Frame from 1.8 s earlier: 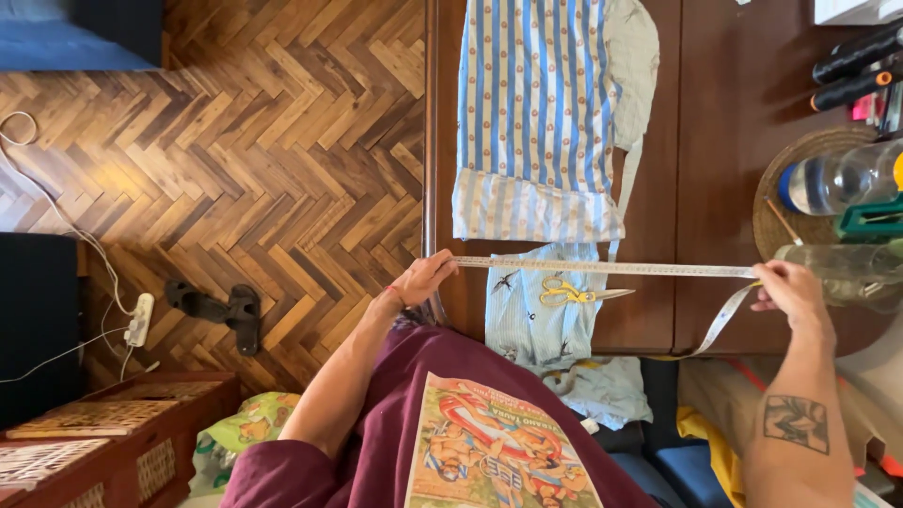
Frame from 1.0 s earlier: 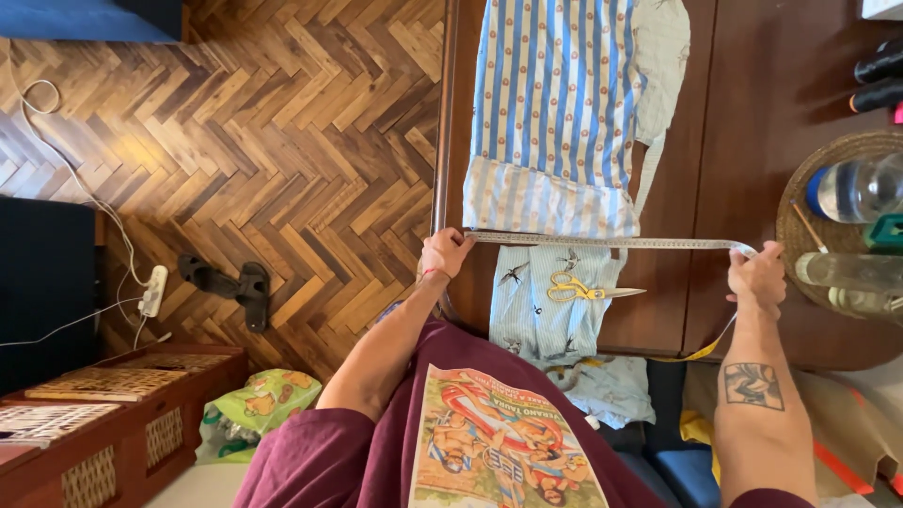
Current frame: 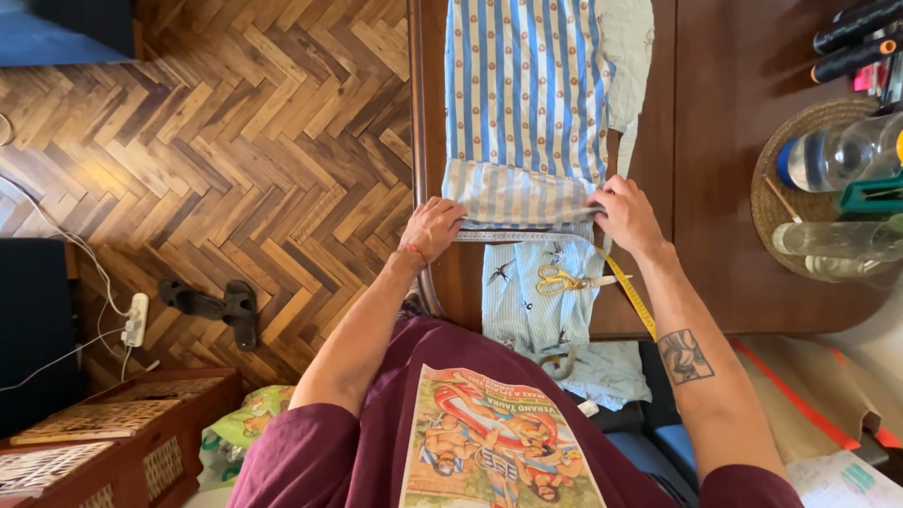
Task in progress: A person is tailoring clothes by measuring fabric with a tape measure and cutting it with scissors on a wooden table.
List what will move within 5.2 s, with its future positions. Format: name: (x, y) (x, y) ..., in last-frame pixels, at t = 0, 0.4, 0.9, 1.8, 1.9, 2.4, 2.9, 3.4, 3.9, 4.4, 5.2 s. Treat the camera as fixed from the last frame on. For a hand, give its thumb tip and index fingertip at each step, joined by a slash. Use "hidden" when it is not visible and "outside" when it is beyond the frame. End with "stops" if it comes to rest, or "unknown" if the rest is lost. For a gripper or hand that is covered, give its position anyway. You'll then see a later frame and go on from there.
gold-handled scissors: (578, 282) (578, 282) (578, 282) (578, 282) (578, 282) (588, 290) (589, 282) (590, 283) (577, 284) (555, 303) (530, 232)
blue and white wide-striped fabric: (525, 107) (525, 105) (526, 100) (527, 44) stops
left hand: (460, 225)/(463, 216) (458, 208)/(459, 203) (457, 201)/(456, 194) (479, 209)/(484, 198) (509, 242)/(516, 234) (505, 292)/(514, 285) (457, 300)/(491, 291) (453, 295)/(489, 289) (454, 291)/(490, 289) (443, 285)/(488, 284) (444, 274)/(483, 271)
right hand: (594, 217)/(590, 205) (594, 192)/(596, 184) (577, 228)/(573, 189) (591, 247)/(591, 239) (571, 285)/(568, 269) (539, 290)/(550, 291) (544, 281)/(563, 292) (539, 286)/(587, 295) (536, 286)/(569, 307) (537, 299)/(543, 313) (518, 227)/(483, 226)

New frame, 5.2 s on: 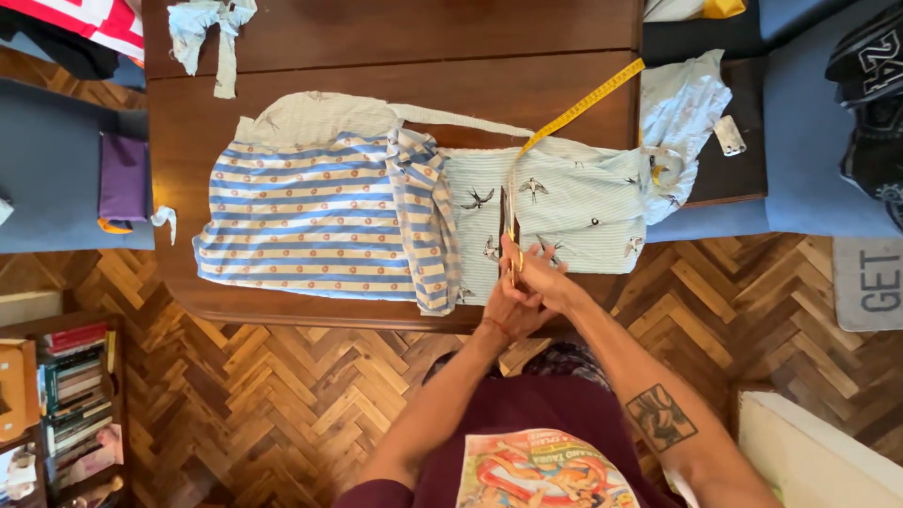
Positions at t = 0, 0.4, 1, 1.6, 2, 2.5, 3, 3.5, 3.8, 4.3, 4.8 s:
gold-handled scissors: (511, 243) (502, 216) (500, 222) (485, 197) (481, 178) (487, 159) (491, 144) (492, 126) (492, 112) (595, 152) (694, 174)
light blue swallow-print fabric: (593, 205) (593, 205) (593, 205) (593, 205) (593, 205) (593, 205) (593, 205) (593, 205) (593, 205) (593, 205) (620, 202)
right hand: (504, 236)/(502, 266) (490, 229)/(499, 270) (487, 245)/(485, 287) (488, 213)/(484, 237) (483, 198)/(489, 223) (488, 178)/(493, 207) (492, 164)/(487, 198) (484, 152)/(488, 177) (483, 141)/(489, 165) (545, 189)/(594, 177) (678, 188)/(700, 174)

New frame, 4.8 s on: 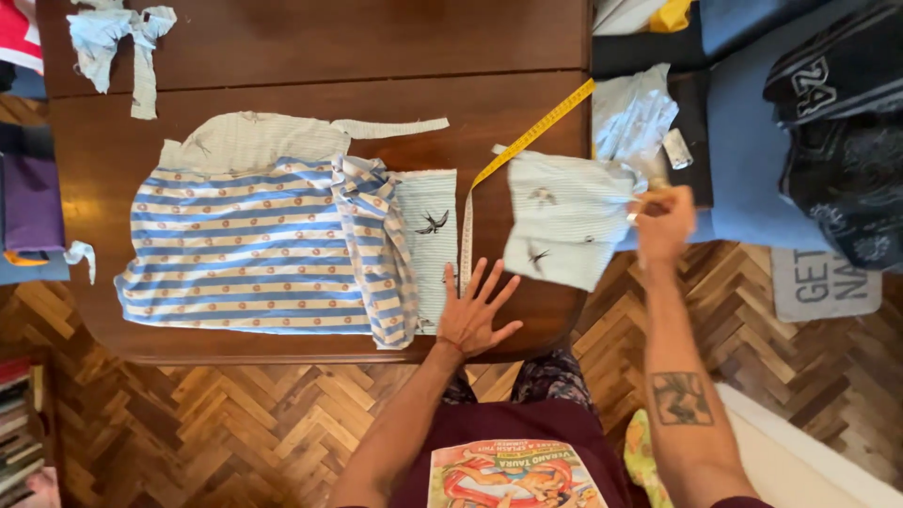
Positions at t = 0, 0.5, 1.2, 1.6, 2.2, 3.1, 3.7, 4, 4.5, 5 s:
gold-handled scissors: (649, 200) (720, 147) (873, 31) (585, 154) (507, 141) (483, 142) (506, 176) stops
blue and white wide-striped fabric: (261, 251) (261, 251) (261, 251) (261, 251) (261, 251) (261, 251) (261, 251) (261, 251) (261, 251) (313, 244)
light blue swallow-print fabric: (578, 214) (794, 58) (650, 152) stops
left hand: (523, 326)/(521, 278) (524, 324)/(519, 274) (526, 326)/(520, 277) (561, 285)/(532, 247) (541, 195)/(489, 189) (533, 191)/(486, 181) (531, 190)/(492, 183) (522, 194)/(493, 189) (451, 209)/(414, 196) (418, 223)/(374, 201)
right hand: (634, 204)/(654, 191) outside (809, 62)/(840, 65) (583, 191)/(594, 188) (507, 163)/(509, 129) (490, 167)/(504, 150) (515, 174)/(541, 180) (514, 176)/(536, 185) (520, 181)/(530, 190) (517, 184)/(536, 186)

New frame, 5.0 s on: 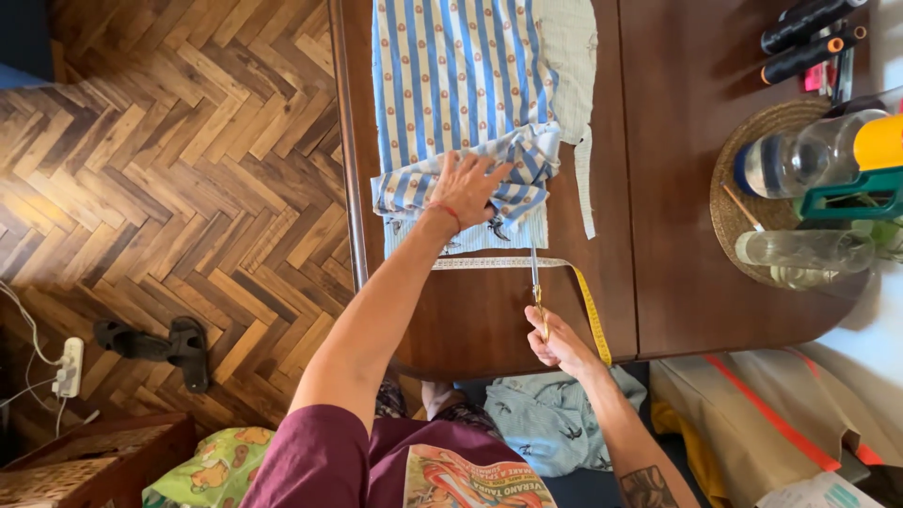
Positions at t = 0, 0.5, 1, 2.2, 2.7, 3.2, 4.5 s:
left hand: (488, 211)/(510, 168) (510, 228)/(521, 212) (518, 184)/(498, 134) (542, 222)/(544, 208) (480, 212)/(476, 201) (506, 226)/(511, 215) (526, 248)/(535, 236)

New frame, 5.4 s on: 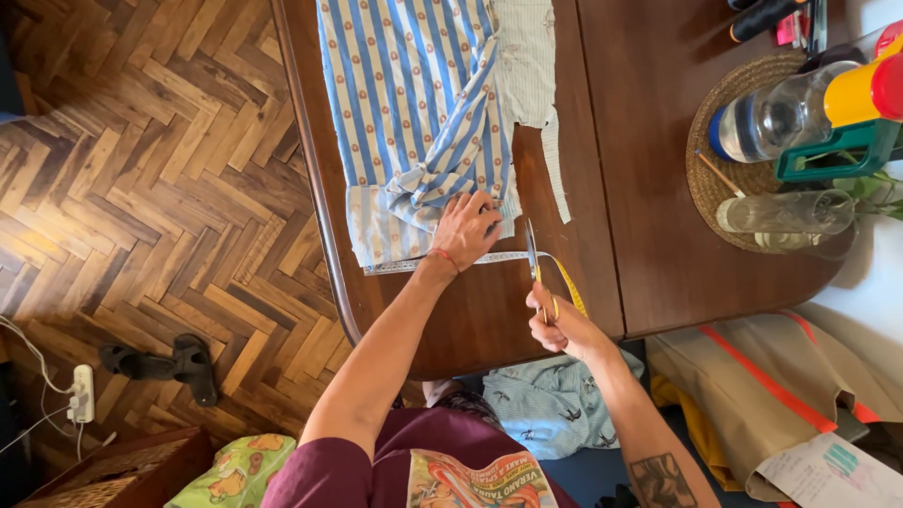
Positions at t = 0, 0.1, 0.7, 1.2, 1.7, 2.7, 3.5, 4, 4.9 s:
gold-handled scissors: (536, 271) (533, 281) (520, 279) (521, 275) (520, 274) (522, 271) (523, 265) (524, 250) (524, 247)
left hand: (502, 230)/(495, 224) (505, 234)/(495, 222) (497, 226)/(506, 222) (492, 215)/(491, 204) (449, 208)/(449, 207) (506, 233)/(502, 238) (510, 234)/(506, 236) (511, 233)/(507, 236) (519, 255)/(514, 234)
right hand: (538, 282)/(531, 310) (535, 291)/(528, 318) (516, 291)/(507, 310) (514, 288)/(502, 301) (514, 288)/(508, 304) (518, 283)/(516, 304) (514, 278)/(518, 298) (519, 262)/(518, 286) (518, 255)/(519, 280)

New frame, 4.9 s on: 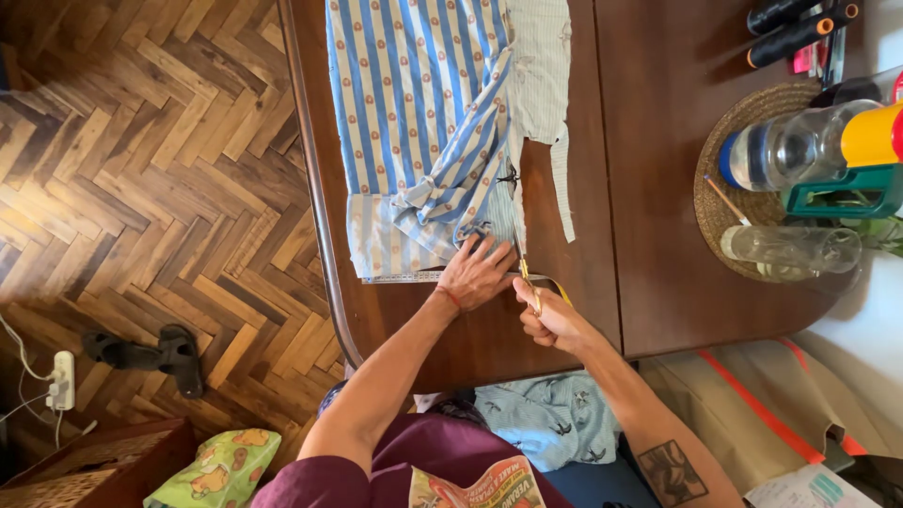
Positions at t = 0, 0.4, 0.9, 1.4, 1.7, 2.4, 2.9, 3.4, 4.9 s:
gold-handled scissors: (523, 268) (522, 263) (518, 254) (517, 239) (516, 227) (516, 212) (513, 198) (513, 196) (512, 214)
blue and white wide-striped fabric: (420, 124) (420, 124) (420, 124) (420, 124) (420, 124) (420, 124) (420, 124) (420, 124) (421, 89)
left hand: (518, 276)/(514, 253) (516, 276)/(513, 254) (513, 273)/(510, 259) (516, 274)/(506, 263) (516, 274)/(506, 262) (517, 274)/(508, 262) (517, 274)/(507, 261) (517, 274)/(508, 260) (523, 184)/(522, 165)
right hand: (517, 276)/(517, 301) (512, 272)/(510, 295) (512, 259)/(508, 284) (509, 242)/(511, 268) (510, 230)/(509, 260) (506, 214)/(510, 244) (505, 202)/(505, 231) (501, 201)/(503, 226) (496, 211)/(508, 230)

